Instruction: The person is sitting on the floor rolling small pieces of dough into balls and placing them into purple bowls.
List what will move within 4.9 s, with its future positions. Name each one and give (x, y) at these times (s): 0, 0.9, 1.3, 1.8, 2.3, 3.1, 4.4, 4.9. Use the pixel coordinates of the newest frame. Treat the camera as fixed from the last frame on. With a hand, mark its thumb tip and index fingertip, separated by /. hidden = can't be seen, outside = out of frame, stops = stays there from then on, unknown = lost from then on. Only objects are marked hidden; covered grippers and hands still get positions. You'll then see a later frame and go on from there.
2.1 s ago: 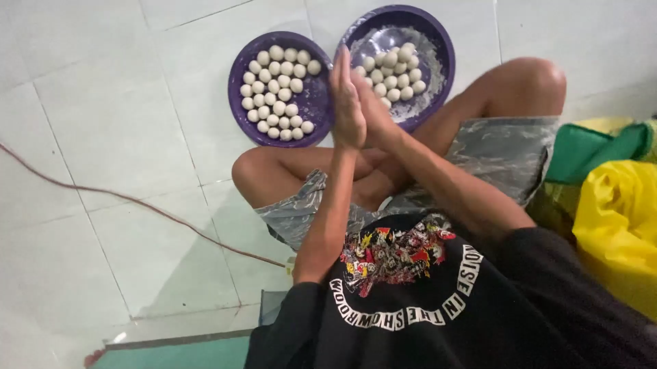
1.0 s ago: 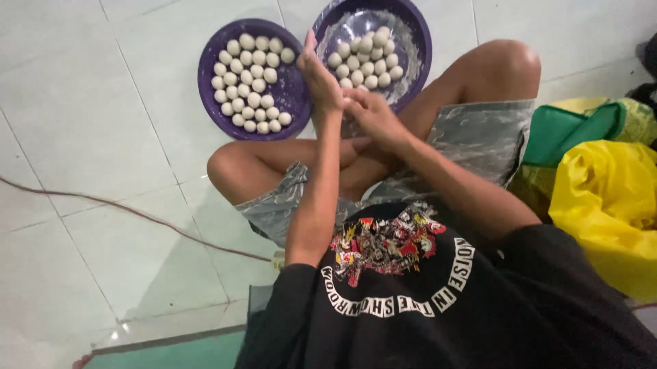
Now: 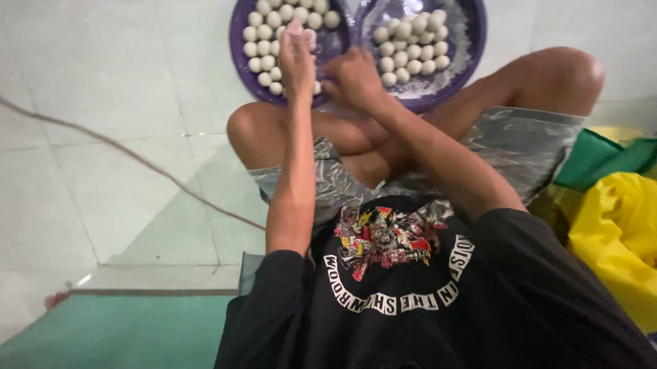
white dough ball: (316, 88) (363, 76) (376, 63) (390, 49) hidden hidden hidden hidden
white dough ball: (308, 98) (308, 98) (308, 98) (308, 98) (308, 98) (287, 89) hidden (415, 53)
left hand: (298, 36)/(299, 20) (342, 39)/(338, 3) (387, 67)/(375, 33) (366, 41)/(354, 25) (347, 46)/(336, 29) (249, 45)/(250, 30) (358, 34)/outside (393, 30)/(397, 16)
right hand: (331, 86)/(331, 77) (366, 47)/(340, 44) (411, 30)/(397, 10) (390, 46)/(391, 45) (365, 55)/(364, 29) (295, 87)/(300, 68) (376, 58)/(361, 62) (413, 54)/(415, 46)

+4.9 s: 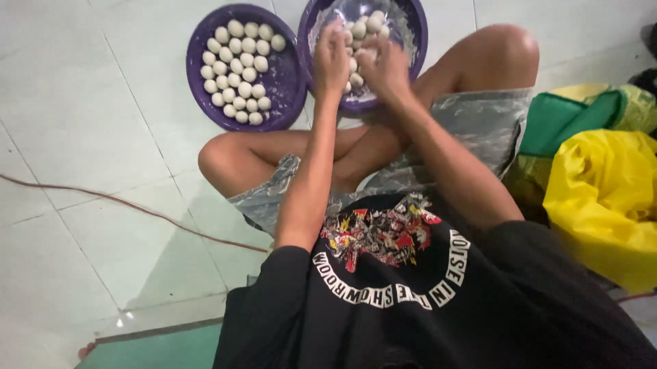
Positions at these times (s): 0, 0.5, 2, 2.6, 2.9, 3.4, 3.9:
white dough ball: (362, 56) (373, 41) hidden hidden hidden hidden hidden
white dough ball: (264, 104) (264, 104) hidden (378, 48) hidden hidden hidden
left hand: (340, 34)/(343, 19) (329, 38)/(337, 27) (348, 74)/(348, 47) (347, 38)/(351, 26) (354, 45)/(357, 32) (239, 69)/(240, 53) (230, 71)/(235, 56)
right hand: (363, 55)/(365, 47) (376, 47)/(377, 24) (348, 70)/(334, 71) (376, 54)/(380, 43) (376, 53)/(374, 34) (283, 92)/(268, 72) (268, 84)/(252, 84)

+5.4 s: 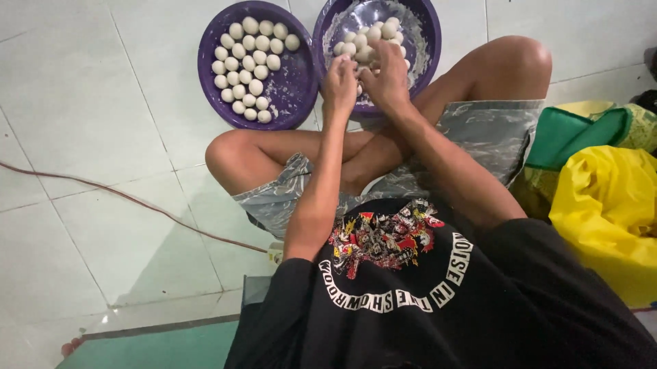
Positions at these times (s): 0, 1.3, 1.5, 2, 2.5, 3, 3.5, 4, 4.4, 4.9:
white dough ball: (264, 117) (259, 104) (280, 99) (337, 88) (361, 71) (341, 59) hidden hidden hidden hidden
left hand: (350, 65)/(353, 56) (215, 77)/(230, 61) (306, 59)/(287, 40) (329, 63)/(311, 36) (363, 90)/(352, 53) (348, 68)/(330, 46) (314, 67)/(306, 48) (218, 89)/(214, 70) (266, 59)/(262, 29) (333, 74)/(324, 39)
right hand: (365, 71)/(371, 41) (255, 87)/(245, 93) (301, 64)/(285, 73) (332, 51)/(325, 47) (399, 9)/outside (402, 18)/(374, 9) (354, 30)/(341, 37) (247, 97)/(250, 91) (286, 65)/(271, 67) (336, 45)/(321, 46)

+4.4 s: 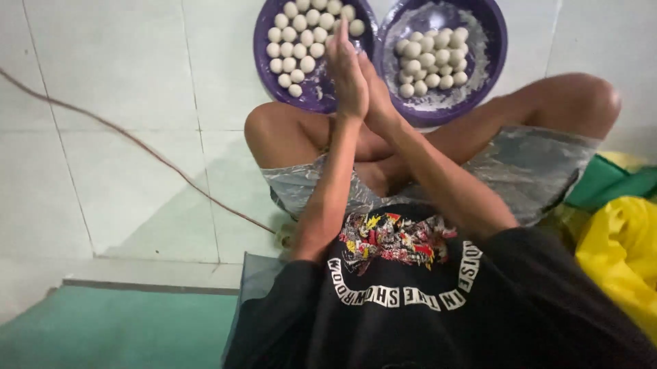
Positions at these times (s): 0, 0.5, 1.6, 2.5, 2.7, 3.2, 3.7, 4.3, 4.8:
white dough ball: (334, 48) (334, 48) (334, 48) (327, 72) (344, 78) (393, 97) (421, 77) (440, 74) hidden
left hand: (346, 49)/(346, 19) (410, 78)/(404, 43) (429, 68)/(437, 54) (292, 57)/(295, 40) (340, 64)/(341, 39) (385, 83)/(385, 50) (423, 81)/(417, 56) (437, 85)/(446, 57) (342, 61)/(338, 36)
right hand: (364, 59)/(344, 58) (422, 51)/(399, 49) (452, 77)/(457, 63) (328, 73)/(326, 63) (360, 57)/(341, 60) (401, 60)/(375, 72) (486, 26)/(455, 8) (518, 34)/(488, 20) (390, 57)/(383, 46)

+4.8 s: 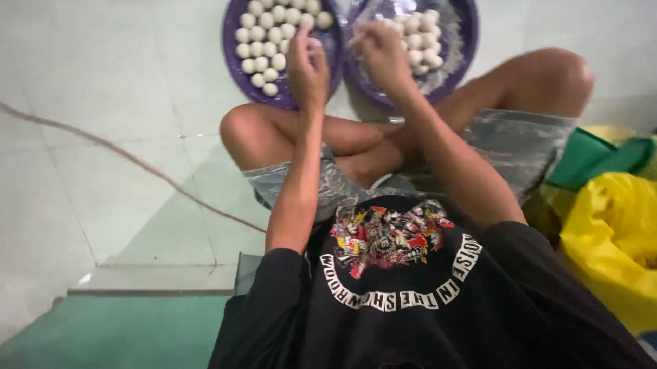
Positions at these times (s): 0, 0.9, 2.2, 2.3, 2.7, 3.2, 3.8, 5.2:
white dough ball: (323, 19) hidden (391, 64) (392, 63) hidden hidden hidden hidden
white dough ball: (270, 89) (270, 89) (270, 89) (270, 89) hidden hidden hidden (377, 70)
left hand: (315, 49)/(309, 24) (298, 54)/(300, 27) (393, 77)/(396, 49) (390, 77)/(393, 49) (255, 53)/(253, 37) (228, 47)/(228, 33) (283, 39)/(284, 13) (377, 82)/(374, 48)
right hand: (366, 41)/(357, 31) (335, 41)/(313, 27) (472, 16)/(446, 11) (460, 14)/(436, 13) (302, 80)/(288, 67) (260, 94)/(254, 83) (323, 43)/(304, 44) (395, 61)/(398, 57)

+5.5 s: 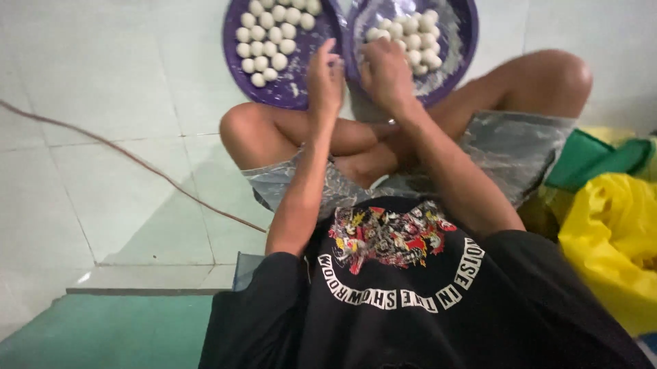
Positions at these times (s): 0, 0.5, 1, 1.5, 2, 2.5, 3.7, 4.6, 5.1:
white dough ball: (279, 62) (279, 62) (308, 67) (340, 73) (376, 80) (418, 24) hidden hidden hidden
white dough ball: (307, 21) (307, 21) (307, 21) (307, 21) (307, 21) (307, 21) hidden (384, 64) hidden
left hand: (339, 63)/(332, 40) (253, 61)/(251, 42) (321, 47)/(299, 7) (378, 60)/(379, 18) (343, 33)/(346, 3) (380, 39)/(386, 21) (300, 55)/(302, 29) (359, 39)/(359, 20) (376, 48)/(379, 26)
right hand: (367, 64)/(361, 53) (287, 77)/(274, 63) (327, 56)/(311, 61) (383, 70)/(375, 57) (376, 80)/(367, 65) (413, 50)/(410, 35) (312, 48)/(298, 36) (386, 75)/(388, 50) (401, 39)/(398, 35)

